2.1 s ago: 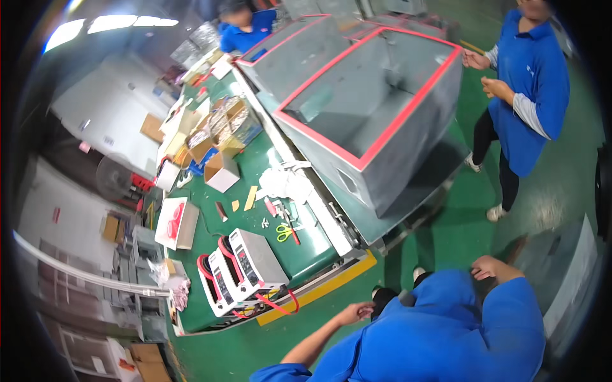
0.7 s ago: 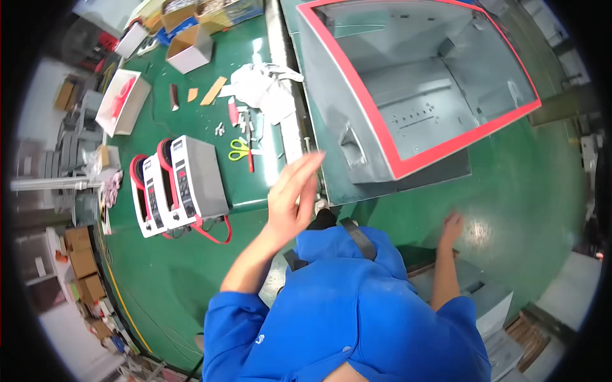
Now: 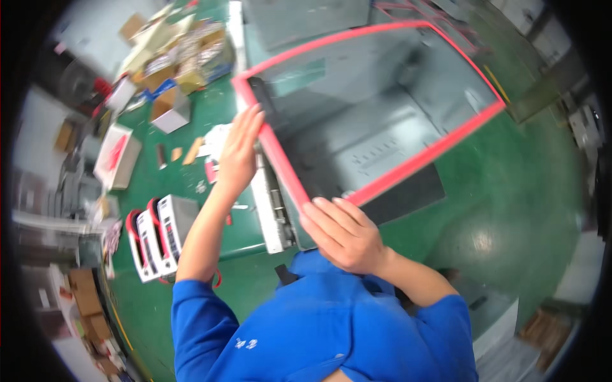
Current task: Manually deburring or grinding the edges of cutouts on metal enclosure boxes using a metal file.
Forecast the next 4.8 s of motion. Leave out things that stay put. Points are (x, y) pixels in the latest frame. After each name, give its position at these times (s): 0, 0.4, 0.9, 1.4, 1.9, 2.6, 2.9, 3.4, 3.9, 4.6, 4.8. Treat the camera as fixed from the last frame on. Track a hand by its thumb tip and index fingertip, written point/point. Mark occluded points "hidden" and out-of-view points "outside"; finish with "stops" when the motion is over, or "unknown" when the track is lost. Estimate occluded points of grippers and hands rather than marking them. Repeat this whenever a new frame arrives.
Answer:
grey metal enclosure box with red-taped rim: (368, 119) (372, 112) (356, 111) (372, 118) (374, 112) (419, 85) (425, 84) (434, 85) (434, 88) (372, 117) (376, 121)
left hand: (246, 142)/(260, 112) (238, 100)/(243, 77) (235, 123)/(234, 96) (270, 213)/(261, 191) (308, 197)/(288, 161) (265, 219)/(245, 205) (259, 219)/(241, 204) (264, 220)/(244, 207) (273, 214)/(258, 196) (336, 230)/(300, 214) (350, 262)/(322, 237)
right hand: (324, 235)/(312, 218) (321, 238)/(308, 221) (274, 226)/(271, 160) (220, 116)/(239, 74) (410, 43)/(421, 30) (447, 42)/(435, 43) (427, 27)/(417, 31) (449, 50)/(437, 49) (498, 98)/(483, 92) (497, 92)/(486, 82) (503, 94)/(494, 89)

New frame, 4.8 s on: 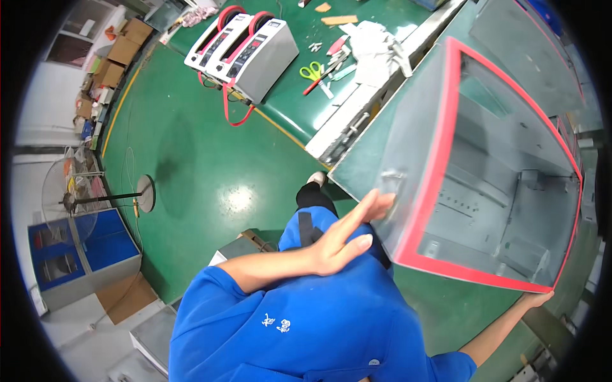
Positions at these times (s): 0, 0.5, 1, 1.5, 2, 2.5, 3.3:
grey metal enclosure box with red-taped rim: (478, 172) (476, 194) (460, 193) (453, 199) (442, 209) (439, 212) (437, 213)
metal file with red handle: (323, 76) (327, 76) (335, 118) (344, 178) (343, 190) stops
left hand: (370, 235)/(378, 190) (321, 86)/(325, 72) (315, 119)/(323, 113) (342, 183)/(354, 184) (341, 196)/(355, 194) (337, 195)/(350, 194) (345, 196)/(354, 201)
right hand: (554, 287)/(554, 276) (460, 294)/(482, 296) (480, 267)/(499, 251) (476, 255)/(486, 237) (474, 260)/(487, 238) (474, 261)/(487, 243) (473, 261)/(485, 246)

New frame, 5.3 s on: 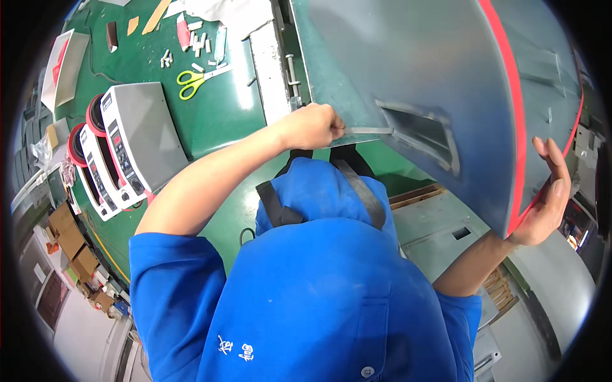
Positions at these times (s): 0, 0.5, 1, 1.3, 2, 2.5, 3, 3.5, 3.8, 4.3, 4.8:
grey metal enclosure box with red-taped rim: (454, 91) (456, 89) (470, 92) (473, 95) (481, 102) (488, 100) (486, 100) (492, 100) (498, 92) (500, 87) (489, 75)
metal file with red handle: (339, 130) (344, 129) (341, 137) (336, 128) (331, 121) (329, 120) (333, 129) (346, 116) (341, 128) (363, 110) (340, 101)
left hand: (337, 136)/(341, 136) (339, 133)/(341, 132) (345, 139)/(346, 144) (342, 126)/(345, 133) (337, 123)/(339, 129) (333, 119)/(336, 126) (338, 129)/(335, 137) (354, 115)/(347, 127) (347, 137)/(344, 129) (375, 117)/(375, 109) (347, 111)/(348, 106)
right hand: (561, 184)/(554, 139) (560, 185)/(552, 141) (559, 183)/(550, 139) (560, 178)/(550, 139) (559, 181)/(549, 141) (558, 181)/(550, 142) (560, 179)/(551, 141) (560, 176)/(548, 141) (555, 171)/(546, 139) stops

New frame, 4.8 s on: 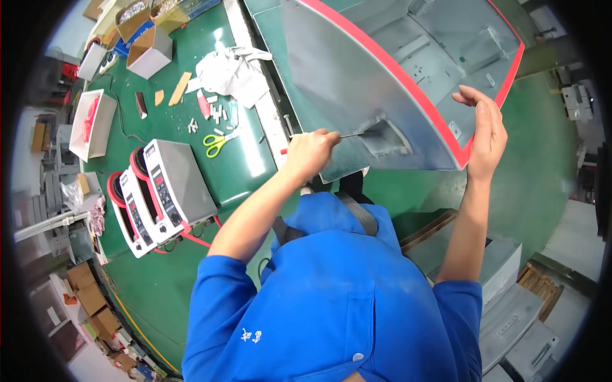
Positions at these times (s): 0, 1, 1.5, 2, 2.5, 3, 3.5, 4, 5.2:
grey metal enclosure box with red-taped rim: (402, 74) (402, 51) (399, 54) (391, 63) (395, 58) (405, 50) (407, 53) (416, 55) (423, 52)
metal file with red handle: (327, 140) (375, 181) (376, 178) (378, 183) (380, 184) (379, 191) (374, 178) (357, 177) (339, 158)
left hand: (333, 146)/(334, 142) (371, 193)/(380, 168) (380, 180)/(381, 173) (392, 167)/(403, 170) (392, 168)/(404, 170) (391, 176)/(401, 174) (385, 167)/(396, 165) (362, 171)/(374, 165) (349, 150)/(361, 152)

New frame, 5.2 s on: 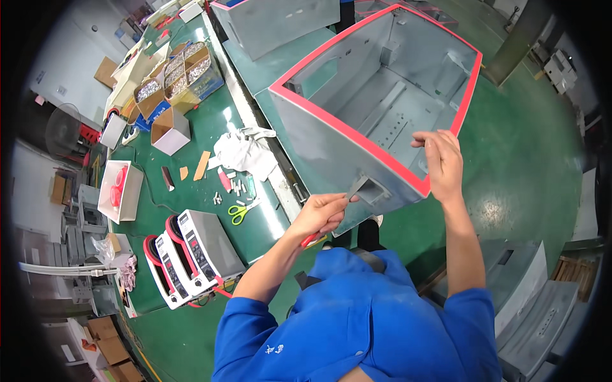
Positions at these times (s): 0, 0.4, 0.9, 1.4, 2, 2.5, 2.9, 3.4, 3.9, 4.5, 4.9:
grey metal enclosure box with red-taped rim: (378, 113) (379, 112) (377, 111) (373, 115) (371, 114) (371, 110) (375, 112) (378, 112) (374, 109) (373, 120) (367, 132)
metal file with red handle: (336, 212) (335, 218) (347, 226) (358, 231) (362, 234) (354, 230) (353, 220) (362, 199) (366, 200) (358, 232) (359, 223)
left hand: (341, 204)/(353, 204) (343, 209)/(355, 208) (355, 218)/(368, 217) (365, 222)/(378, 219) (367, 226)/(379, 223) (350, 234)/(354, 220) (350, 205)/(356, 202) (360, 193)/(367, 185) (367, 198)/(375, 191) (360, 226)/(369, 224) (365, 208)/(376, 207)

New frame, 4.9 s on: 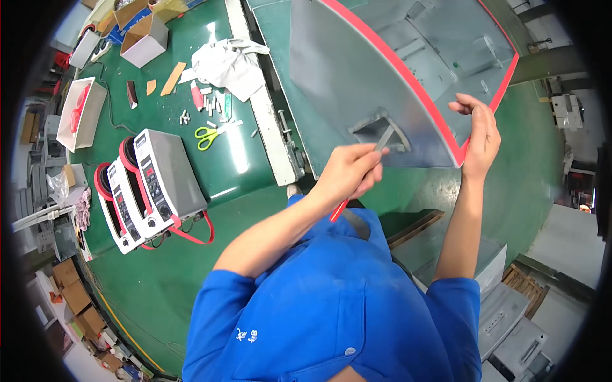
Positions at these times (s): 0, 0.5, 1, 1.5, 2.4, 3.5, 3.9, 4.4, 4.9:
grey metal enclosure box with red-taped rim: (402, 72) (401, 80) (400, 88) (399, 91) (401, 78) (402, 70) (400, 65) (398, 68) (398, 70)
metal file with red handle: (362, 173) (363, 183) (360, 190) (357, 183) (363, 178) (325, 136) (332, 122) (331, 119) (335, 117)
left hand: (376, 158)/(385, 159) (378, 170)/(389, 171) (378, 174)/(389, 176) (373, 167)/(385, 170) (376, 167)/(386, 168) (334, 137)/(339, 131) (340, 128)/(349, 122) (346, 125)/(348, 122) (348, 119)/(347, 116)

